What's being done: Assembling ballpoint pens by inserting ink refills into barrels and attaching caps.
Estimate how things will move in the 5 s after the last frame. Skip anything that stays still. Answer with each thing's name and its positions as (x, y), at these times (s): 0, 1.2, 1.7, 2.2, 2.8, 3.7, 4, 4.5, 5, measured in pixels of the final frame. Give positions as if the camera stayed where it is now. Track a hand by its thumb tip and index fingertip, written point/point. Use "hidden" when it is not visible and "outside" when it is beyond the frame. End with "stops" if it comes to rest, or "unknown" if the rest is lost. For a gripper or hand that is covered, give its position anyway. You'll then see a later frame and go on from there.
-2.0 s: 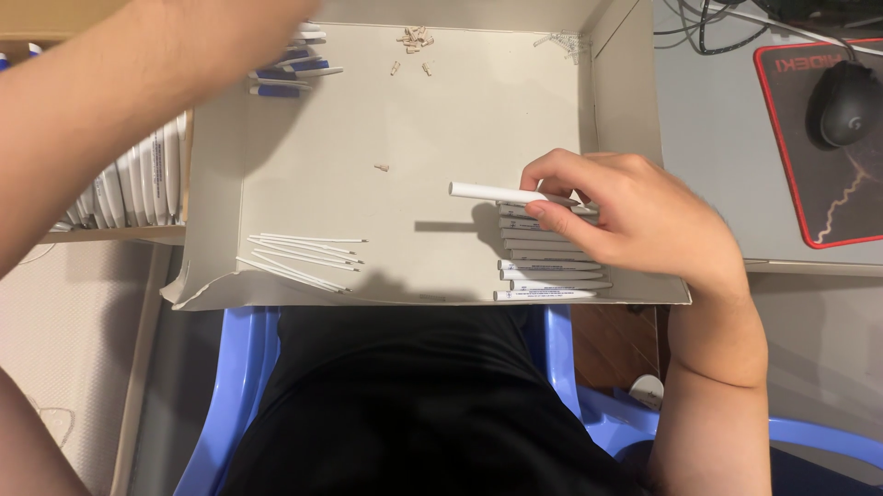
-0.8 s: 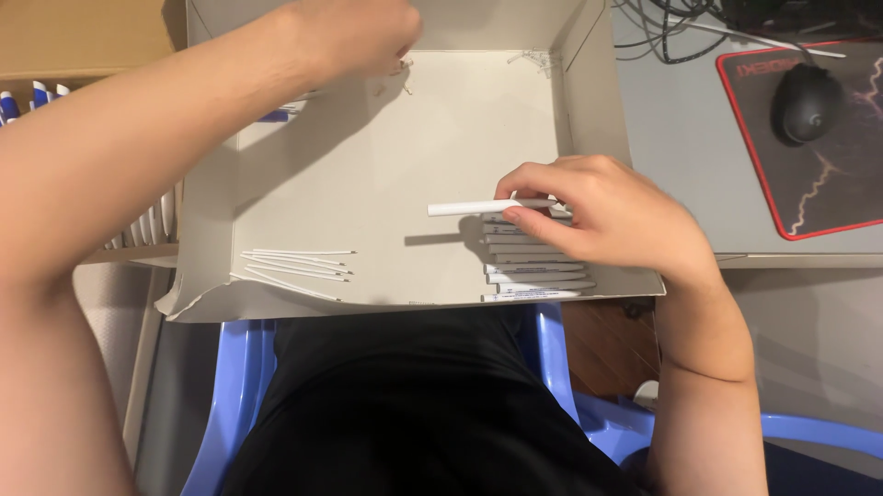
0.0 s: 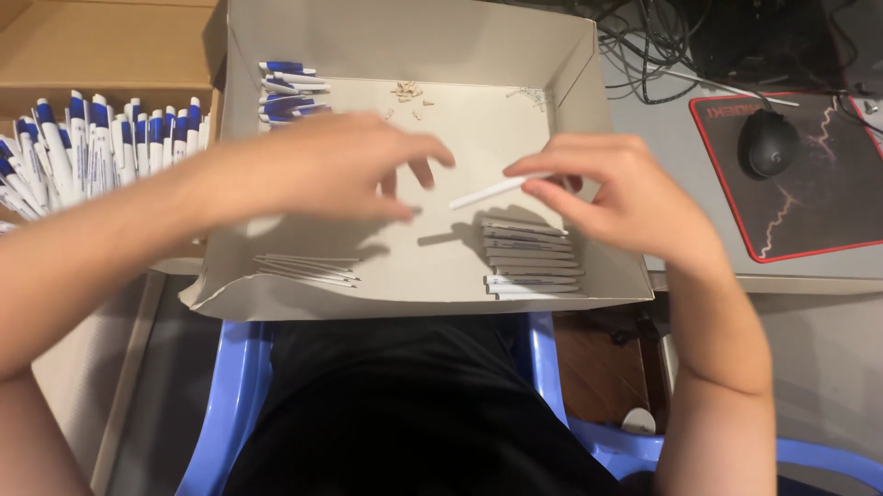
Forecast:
white pen barrel: (508, 185) (459, 176) (474, 154) (456, 192) (467, 156) (486, 92) (464, 150) (450, 163) (453, 152)
left hand: (416, 212)/(451, 168) (392, 216)/(404, 202) (292, 147)/(294, 141) (261, 145)/(262, 139) (457, 209)/(477, 202) (392, 162)/(404, 131) (405, 161)/(419, 157) (403, 169)/(409, 158) (408, 179)/(409, 172)
right hand: (522, 189)/(507, 181) (481, 168)/(473, 181) (503, 146)/(503, 161) (488, 162)/(474, 186) (473, 132)/(460, 157) (512, 94)/(505, 62) (459, 164)/(452, 143) (498, 176)/(444, 161) (508, 137)/(465, 151)

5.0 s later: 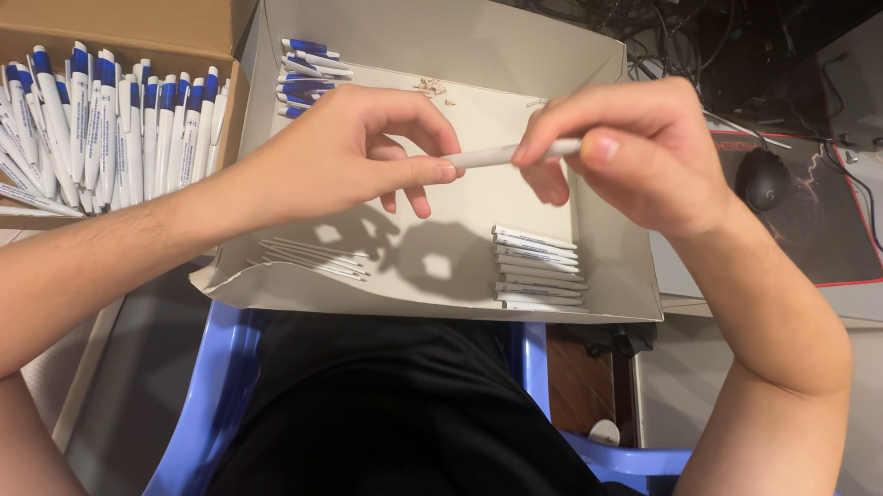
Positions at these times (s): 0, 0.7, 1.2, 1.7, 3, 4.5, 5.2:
white pen barrel: (510, 154) (520, 140) (509, 141) (534, 108) (530, 105) (510, 138) (485, 155)
left hand: (455, 176)/(454, 169) (467, 207)/(470, 194) (474, 219)/(475, 216) (469, 200)/(484, 191) (454, 144)/(457, 161) (430, 178)/(441, 151) (384, 182)/(388, 172)
right hand: (586, 147)/(523, 154) (539, 99)/(525, 111) (530, 96)/(574, 75) (572, 36)/(584, 28) (600, 52)/(601, 63) (517, 124)/(522, 122) (500, 140)/(498, 142)

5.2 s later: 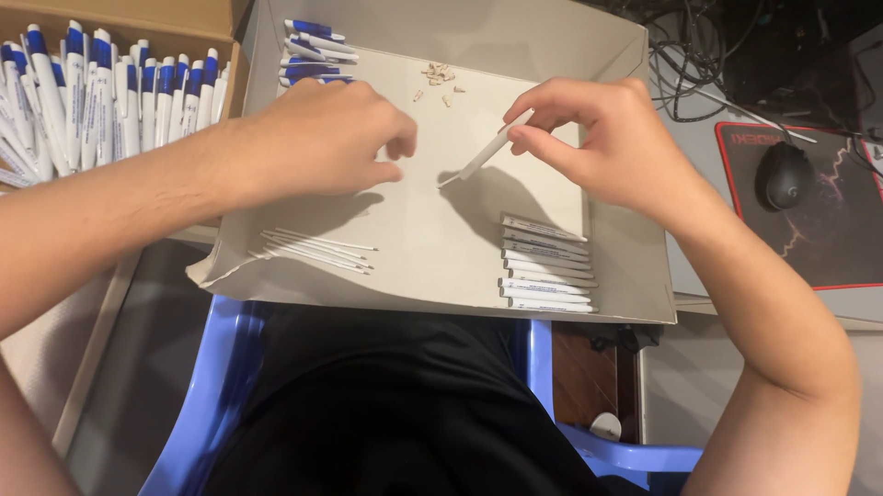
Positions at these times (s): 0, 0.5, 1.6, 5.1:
white pen barrel: (498, 143) (506, 143) (554, 122) (511, 209)
thin white ink refill: (450, 180) (454, 181) (469, 173) (317, 245)
left hand: (391, 170)/(395, 160) (347, 205)/(342, 207) (428, 192)/(427, 201) (77, 45)/(44, 53)
right hand: (515, 128)/(512, 130) (528, 122)/(525, 125) (564, 107)/(567, 102) (549, 228)/(543, 231)

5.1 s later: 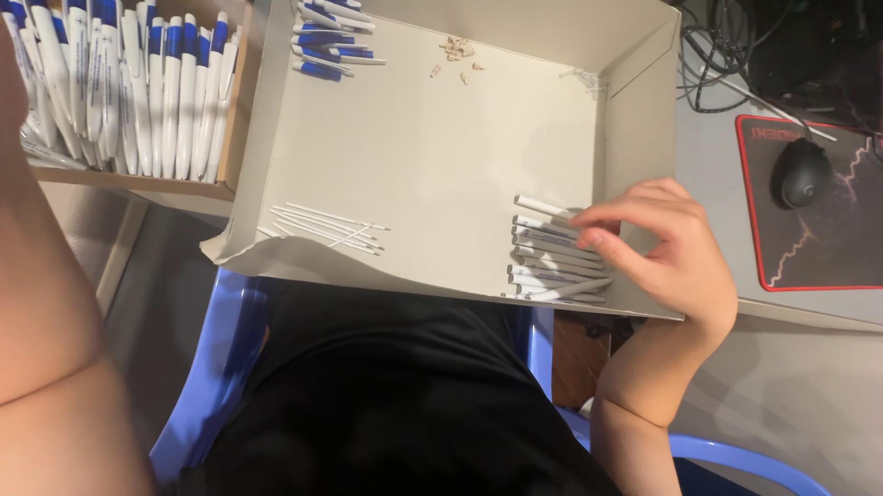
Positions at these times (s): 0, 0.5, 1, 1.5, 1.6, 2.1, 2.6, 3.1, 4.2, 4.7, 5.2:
white printed pen barrel: hidden (519, 149) (520, 191) (515, 194) (516, 198) (524, 197) (521, 197) (516, 185) stops
blue pen cap with white clip: hidden (430, 150) (435, 195) (437, 183) (439, 180) (448, 190) (448, 190) (442, 175) (434, 176) stops
left hand: (116, 17)/(82, 25) (421, 161)/(399, 157) (426, 205)/(435, 185) (434, 193)/(452, 177) (435, 189)/(458, 179) (440, 195)/(453, 200) (448, 202)/(417, 213) (441, 181)/(402, 205) (427, 182)/(398, 210) stops
right hand: (584, 229)/(576, 230) (573, 220)/(576, 127) (556, 193)/(545, 199) (554, 198)/(533, 193) (541, 215)/(526, 200) (543, 206)/(527, 205) (553, 198)/(546, 224) (559, 192)/(536, 205) (556, 196)/(559, 199) stops

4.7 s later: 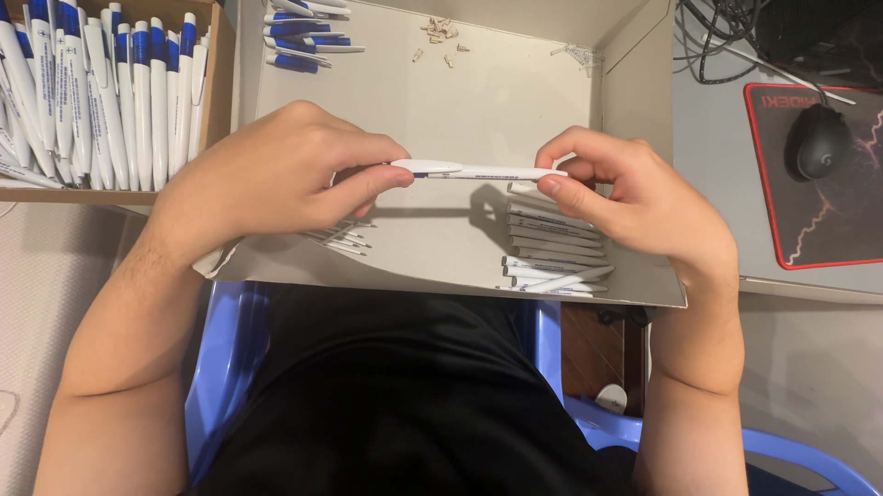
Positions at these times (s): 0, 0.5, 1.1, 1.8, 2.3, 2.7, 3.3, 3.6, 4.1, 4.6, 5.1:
left hand: (403, 176)/(379, 205) (403, 177)/(377, 208) (403, 177)/(379, 209) (402, 178)/(385, 207) (403, 177)/(382, 209) (402, 181)/(393, 206) (404, 183)/(399, 202) (405, 186)/(402, 203) (404, 176)/(404, 169) (404, 187)/(417, 154) (397, 157)/(381, 203)
right hand: (544, 181)/(546, 182) (545, 180)/(546, 185) (543, 182)/(545, 186) (540, 185)/(543, 185) (541, 183)/(536, 183) (538, 188)/(539, 188) (540, 191)/(524, 185) (541, 188)/(526, 198) (539, 190)/(532, 190) stops

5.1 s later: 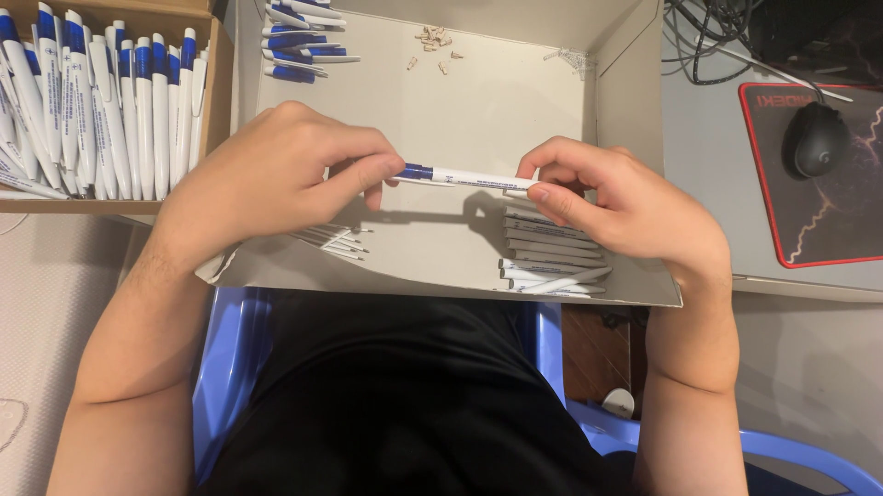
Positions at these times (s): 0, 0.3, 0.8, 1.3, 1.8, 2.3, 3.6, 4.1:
white printed pen barrel: (493, 180) (492, 181) (492, 178) (493, 178) (500, 166) (576, 124) (542, 155) (538, 159)
blue pen cap with white clip: (411, 171) (410, 174) (407, 164) (409, 165) (399, 133) (390, 140) hidden hidden
left hand: (390, 163)/(376, 208) (391, 158)/(362, 216) (397, 179)/(405, 166) (387, 150)/(372, 199) (385, 142)/(398, 136) (370, 144)/(397, 143) unknown
right hand: (535, 191)/(525, 189) (533, 193)/(525, 191) (536, 190)/(526, 188) (537, 189)/(527, 188) (546, 182)/(530, 182) (612, 156)/(600, 153) (589, 178)/(582, 178) (586, 175)/(577, 177)

